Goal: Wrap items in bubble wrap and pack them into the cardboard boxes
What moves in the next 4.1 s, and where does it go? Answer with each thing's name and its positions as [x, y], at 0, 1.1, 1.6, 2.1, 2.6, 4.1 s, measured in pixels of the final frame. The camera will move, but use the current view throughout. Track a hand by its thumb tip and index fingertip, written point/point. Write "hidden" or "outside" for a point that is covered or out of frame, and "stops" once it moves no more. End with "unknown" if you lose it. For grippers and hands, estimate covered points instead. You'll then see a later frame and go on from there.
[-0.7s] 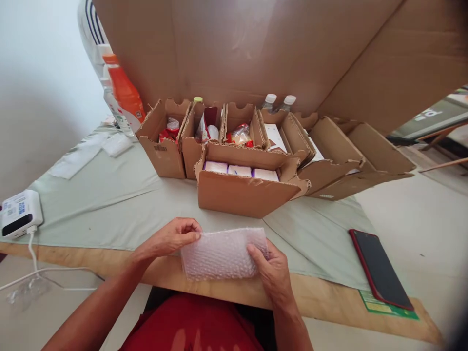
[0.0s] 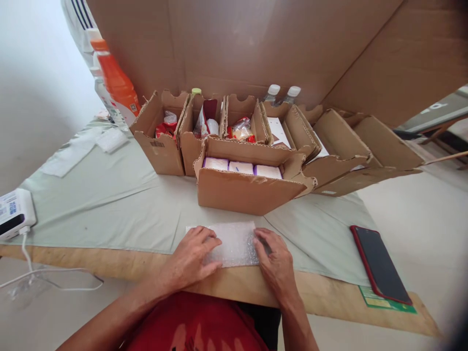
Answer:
large bubble wrap sheet: [223, 244] [228, 254] [232, 247] [229, 251] [224, 253] [230, 252]
left hand: [216, 255]/[221, 245] [184, 253]/[195, 226] [204, 228]/[204, 231] [198, 222]/[196, 208] [214, 245]/[219, 227] [191, 289]/[207, 273]
right hand: [256, 239]/[251, 232] [294, 255]/[269, 227] [298, 259]/[279, 230] [274, 248]/[279, 228] [230, 237]/[227, 222] [264, 299]/[261, 276]

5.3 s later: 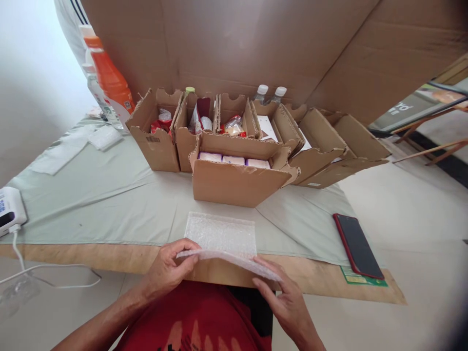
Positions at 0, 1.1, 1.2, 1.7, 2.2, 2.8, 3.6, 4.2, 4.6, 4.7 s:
large bubble wrap sheet: [222, 246] [220, 237] [220, 239] [220, 237] [219, 234] [246, 201] [242, 160] [249, 158] [243, 159] [243, 159]
left hand: [195, 255]/[199, 256] [190, 228]/[188, 225] [190, 229]/[189, 229] [190, 227]/[187, 212] [189, 227]/[182, 206] [184, 212]/[200, 205] [219, 151]/[205, 162] [237, 147]/[215, 166] [189, 159]/[188, 145] [200, 175]/[189, 154]
right hand: [257, 277]/[254, 259] [248, 234]/[251, 229] [247, 234]/[247, 232] [254, 235]/[257, 226] [249, 236]/[256, 218] [282, 229]/[277, 215] [268, 163]/[256, 170] [267, 154]/[281, 175] [318, 174]/[319, 161] [293, 187]/[300, 170]

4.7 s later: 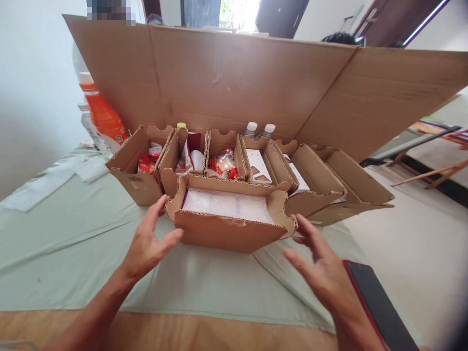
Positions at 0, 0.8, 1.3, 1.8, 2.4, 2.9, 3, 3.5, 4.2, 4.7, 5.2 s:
large bubble wrap sheet: [227, 205] [201, 198] [188, 208] [161, 231] [10, 217] [90, 160] [100, 153] [104, 152] stops
cardboard box with white and purple packs: [228, 218] [203, 218] [190, 225] [161, 244] [15, 230] [89, 173] [99, 165] stops
left hand: [179, 223]/[169, 196] [172, 241]/[162, 196] [159, 254]/[142, 196] [126, 271]/[117, 234] [22, 251]/outside unknown
right hand: [284, 241]/[291, 216] [253, 251]/[262, 224] [237, 261]/[244, 233] [203, 262]/[216, 225] [97, 211]/[107, 185] [132, 232]/[126, 220] [133, 231]/[126, 220] [133, 231]/[122, 228] [130, 232]/[122, 231] [126, 289]/[126, 272] [131, 345]/[134, 319]

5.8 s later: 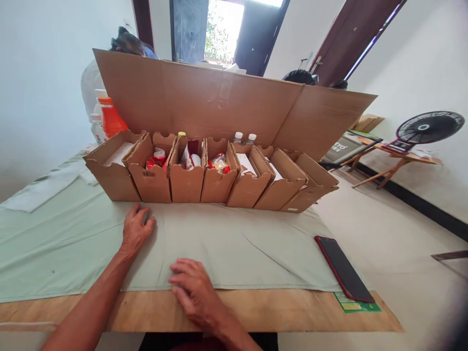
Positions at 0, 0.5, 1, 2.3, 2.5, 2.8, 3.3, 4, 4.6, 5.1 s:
right hand: [175, 283]/[168, 279] [231, 178]/[228, 168] [230, 171]/[229, 175] unknown

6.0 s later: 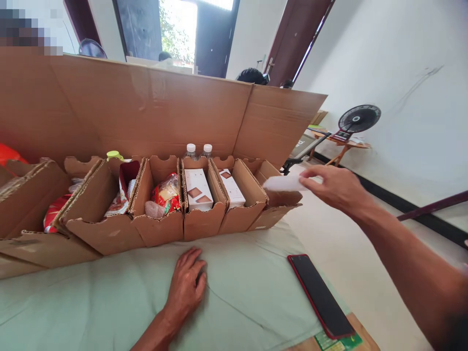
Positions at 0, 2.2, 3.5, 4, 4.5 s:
small bubble wrap piece: [289, 182] [161, 289] [152, 311] [151, 310] [148, 313]
left hand: [198, 273]/[207, 267] [137, 293]/[135, 284] [147, 302]/[158, 282] [145, 306]/[155, 283] [143, 308]/[153, 283]
right hand: [298, 180]/[299, 185] [197, 270]/[194, 265] unknown

